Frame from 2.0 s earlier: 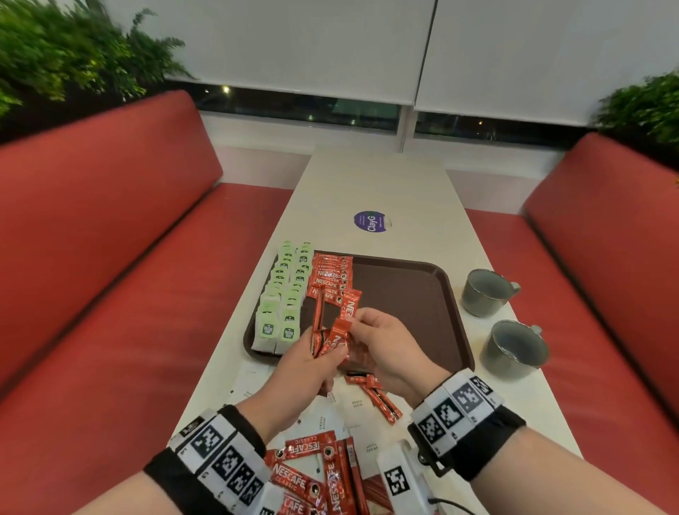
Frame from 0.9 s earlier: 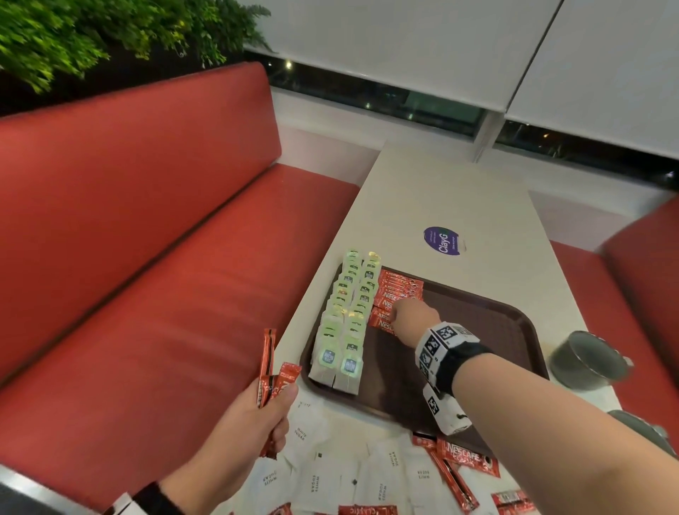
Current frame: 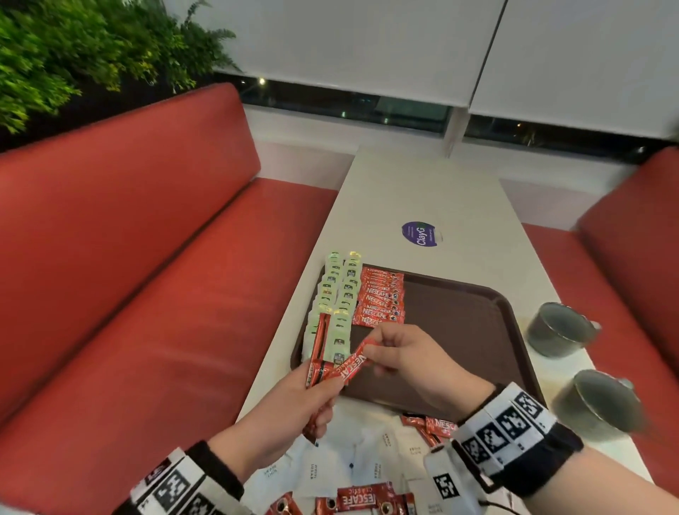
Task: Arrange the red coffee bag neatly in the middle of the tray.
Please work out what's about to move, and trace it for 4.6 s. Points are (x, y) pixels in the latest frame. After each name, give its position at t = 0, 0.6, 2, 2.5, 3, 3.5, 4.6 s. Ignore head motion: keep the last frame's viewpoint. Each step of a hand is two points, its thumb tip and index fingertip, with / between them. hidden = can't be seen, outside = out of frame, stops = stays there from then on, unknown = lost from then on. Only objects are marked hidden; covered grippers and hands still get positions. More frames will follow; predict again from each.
red Nescafe coffee sachet: (351, 365) (368, 342) (368, 330) (376, 333) stops
red Nescafe coffee sachet: (315, 409) (336, 388) (301, 391) (324, 354) (361, 357) (363, 315) (368, 333)
red Nescafe coffee sachet: (317, 348) (328, 336) (283, 349) (290, 324) (321, 320) (331, 330) (304, 340)
left hand: (343, 379)/(344, 376) (355, 361)/(359, 349) (301, 358)/(318, 365) (317, 341)/(343, 340) (338, 344)/(357, 336) (339, 329)/(354, 308) (310, 358)/(317, 373)
right hand: (362, 351)/(365, 355) (357, 362)/(366, 369) (373, 311)/(369, 316) (331, 373)/(329, 380) (384, 358)/(389, 365) (361, 327)/(358, 332) (385, 326)/(382, 334)

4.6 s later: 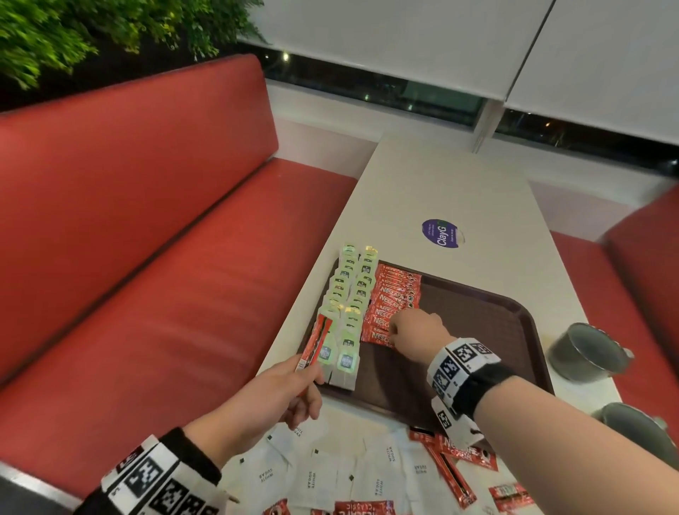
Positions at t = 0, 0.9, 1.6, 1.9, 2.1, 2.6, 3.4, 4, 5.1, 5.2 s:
red Nescafe coffee sachet: (314, 342) (373, 379) (383, 352) (385, 342) (386, 344) (388, 355) stops
red Nescafe coffee sachet: hidden hidden hidden hidden hidden hidden hidden (523, 472) (572, 476) (560, 477)
red Nescafe coffee sachet: hidden hidden hidden hidden hidden hidden hidden hidden (530, 481) (520, 462)
red Nescafe coffee sachet: hidden hidden hidden hidden hidden (438, 445) (451, 465) (470, 490) (492, 456) (491, 456)
red Nescafe coffee sachet: hidden hidden hidden hidden hidden (460, 503) (460, 503) outside hidden hidden
left hand: (319, 362)/(325, 379) (366, 372)/(362, 372) (307, 394)/(312, 393) (288, 400)/(290, 398) (297, 406)/(299, 403) (327, 448)/(333, 450) (428, 467)/(432, 442) (432, 466)/(458, 458) outside/(512, 476) (542, 509)/(537, 476)
right hand: (399, 330)/(394, 338) (395, 382)/(396, 387) (405, 353)/(406, 354) (412, 347)/(411, 342) (407, 339)/(410, 343) (463, 467)/(461, 456) (475, 510)/(464, 488) (548, 483)/(549, 492) (530, 486)/(532, 491) (525, 484)/(502, 473)

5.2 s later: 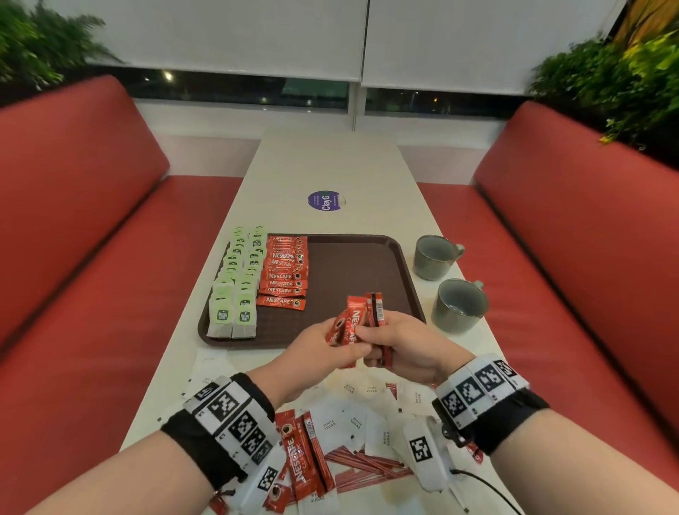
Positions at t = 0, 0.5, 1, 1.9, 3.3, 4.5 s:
red Nescafe coffee sachet: (377, 322) (322, 334) (276, 345) (275, 305) (262, 295) hidden
red Nescafe coffee sachet: (353, 324) (300, 307) (247, 327) (189, 330) (204, 307) (274, 300)
red Nescafe coffee sachet: (337, 329) (288, 311) (240, 330) (176, 331) (192, 314) (198, 327)
red Nescafe coffee sachet: hidden (271, 316) (219, 336) (156, 332) (166, 306) (182, 308)
left hand: (371, 348)/(372, 332) (311, 323)/(301, 334) (250, 335)/(254, 341) (191, 338)/(191, 352) (205, 311)/(218, 317) (203, 307)/(217, 303)
right hand: (351, 332)/(344, 336) (332, 345)/(314, 326) (288, 346)/(293, 347) (288, 303)/(291, 306) (252, 274)/(257, 280) (291, 295)/(283, 296)

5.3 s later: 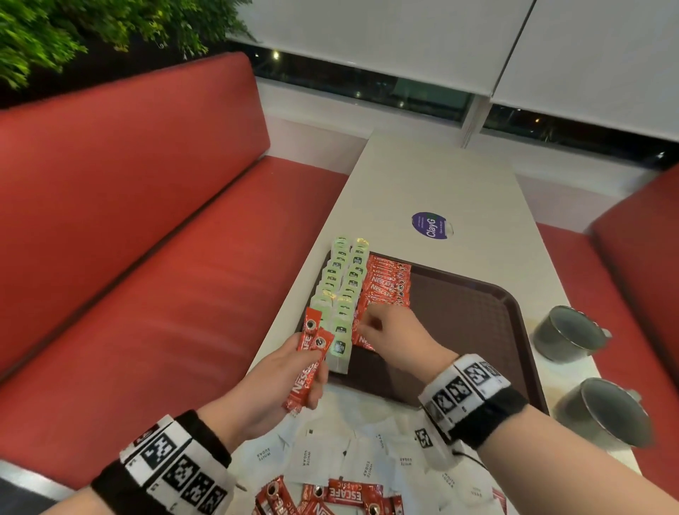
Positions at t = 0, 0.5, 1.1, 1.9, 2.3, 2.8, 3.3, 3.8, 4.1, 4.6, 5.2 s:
red Nescafe coffee sachet: (309, 372) (330, 339) (361, 304) (367, 342) hidden hidden hidden hidden hidden hidden hidden
red Nescafe coffee sachet: (308, 337) (310, 318) (336, 318) (308, 345) (337, 367) (376, 361) (375, 352) (379, 359) stops
red Nescafe coffee sachet: hidden hidden hidden hidden hidden hidden hidden outside outside outside (344, 505)
red Nescafe coffee sachet: (355, 493) (355, 493) (355, 493) (355, 493) (355, 493) (355, 493) (355, 493) (355, 493) (355, 493) (340, 491) (365, 485)
left hand: (320, 352)/(334, 338) (332, 323)/(340, 302) (352, 321)/(357, 323) (306, 338)/(318, 341) (330, 359)/(335, 367) (318, 357)/(321, 355) (274, 369)/(280, 368) (252, 461)/(258, 452) outside/(276, 488) outside/(323, 462) outside/(316, 490)
right hand: (362, 325)/(364, 332) (333, 366)/(341, 369) (358, 304)/(358, 302) (383, 339)/(379, 340) (351, 357)/(347, 351) (396, 365)/(398, 365) (394, 350)/(395, 352) (411, 467)/(414, 462) outside/(418, 507) outside/(355, 476) (385, 497)/(380, 474)

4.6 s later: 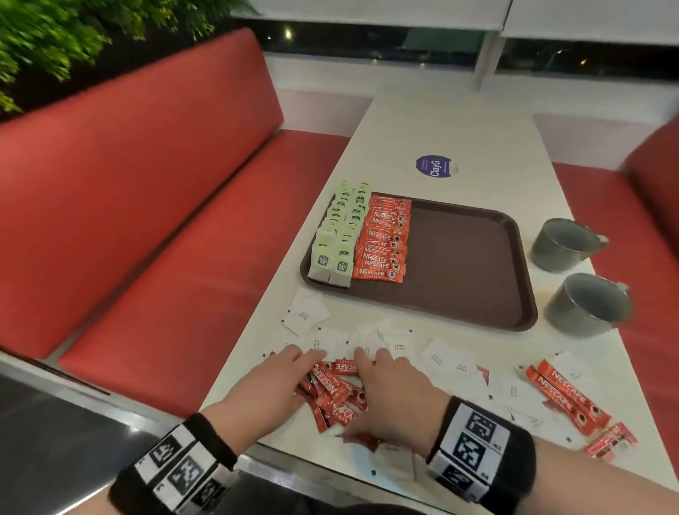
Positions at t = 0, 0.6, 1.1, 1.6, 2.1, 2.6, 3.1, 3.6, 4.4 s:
red Nescafe coffee sachet: hidden hidden hidden hidden hidden (419, 283) (403, 258) (386, 286) (373, 268)
red Nescafe coffee sachet: hidden hidden hidden hidden hidden hidden (372, 285) (356, 257) (305, 250)
red Nescafe coffee sachet: hidden hidden hidden hidden hidden hidden (363, 293) (350, 261) (300, 256)
red Nescafe coffee sachet: (331, 384) (349, 376) (353, 393) stops
red Nescafe coffee sachet: (333, 405) (331, 397) (321, 389) stops
red Nescafe coffee sachet: (316, 410) (296, 389) (281, 372) stops
red Nescafe coffee sachet: (344, 367) (367, 368) (402, 335) (425, 313) hidden hidden hidden hidden hidden
red Nescafe coffee sachet: hidden hidden (384, 354) (368, 327) (372, 285) hidden hidden hidden hidden
red Nescafe coffee sachet: hidden hidden hidden hidden (441, 365) (438, 301) hidden hidden hidden
white sugar packet: (395, 460) (397, 442) (397, 442) (397, 442) (397, 442) (397, 442) (397, 442) (397, 442) hidden
left hand: (310, 387)/(328, 345) (317, 386)/(324, 366) (365, 360)/(375, 306) (380, 340)/(385, 329) (381, 269)/(387, 260) (446, 302)/(438, 296) (400, 267)/(404, 281) (369, 270)/(375, 273) (324, 269)/(319, 265)
right hand: (340, 426)/(354, 353) (380, 368)/(377, 354) (412, 344)/(407, 338) (427, 330)/(419, 309) (421, 328)/(417, 286) (431, 250)/(424, 235) (420, 265)/(419, 268) (388, 291)/(396, 269) (394, 264)/(390, 270)

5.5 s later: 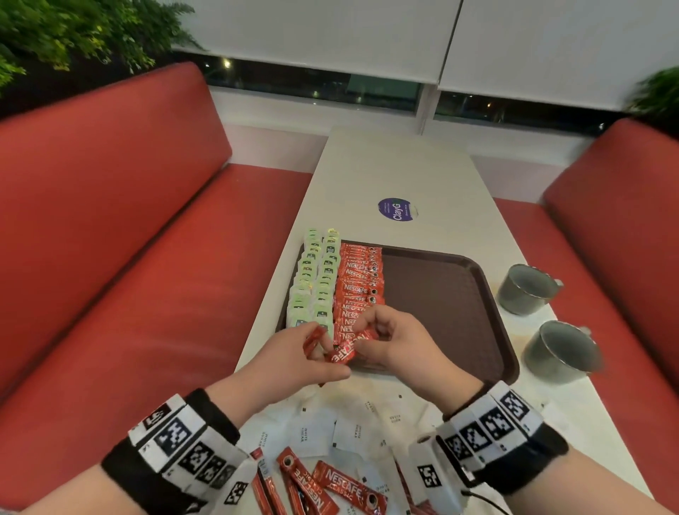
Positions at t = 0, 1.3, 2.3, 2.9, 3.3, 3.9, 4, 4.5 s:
red Nescafe coffee sachet: (315, 339) (296, 345) (337, 330) (360, 305) (352, 345) (353, 343) hidden hidden
red Nescafe coffee sachet: hidden (277, 359) (304, 327) (310, 319) (288, 347) (310, 332) (318, 325) (356, 340)
left hand: (351, 369)/(331, 353) (302, 333)/(311, 322) (330, 342)/(330, 331) (329, 318)/(339, 313) (296, 314)/(312, 329) (307, 300)/(330, 304) (312, 291)/(336, 286) (266, 335)/(279, 328)
right hand: (352, 347)/(352, 333) (363, 334)/(356, 338) (352, 328)/(358, 314) (362, 306)/(361, 310) (363, 338)/(362, 343) (338, 317)/(348, 333) (326, 325)/(333, 337) (371, 340)/(369, 342)

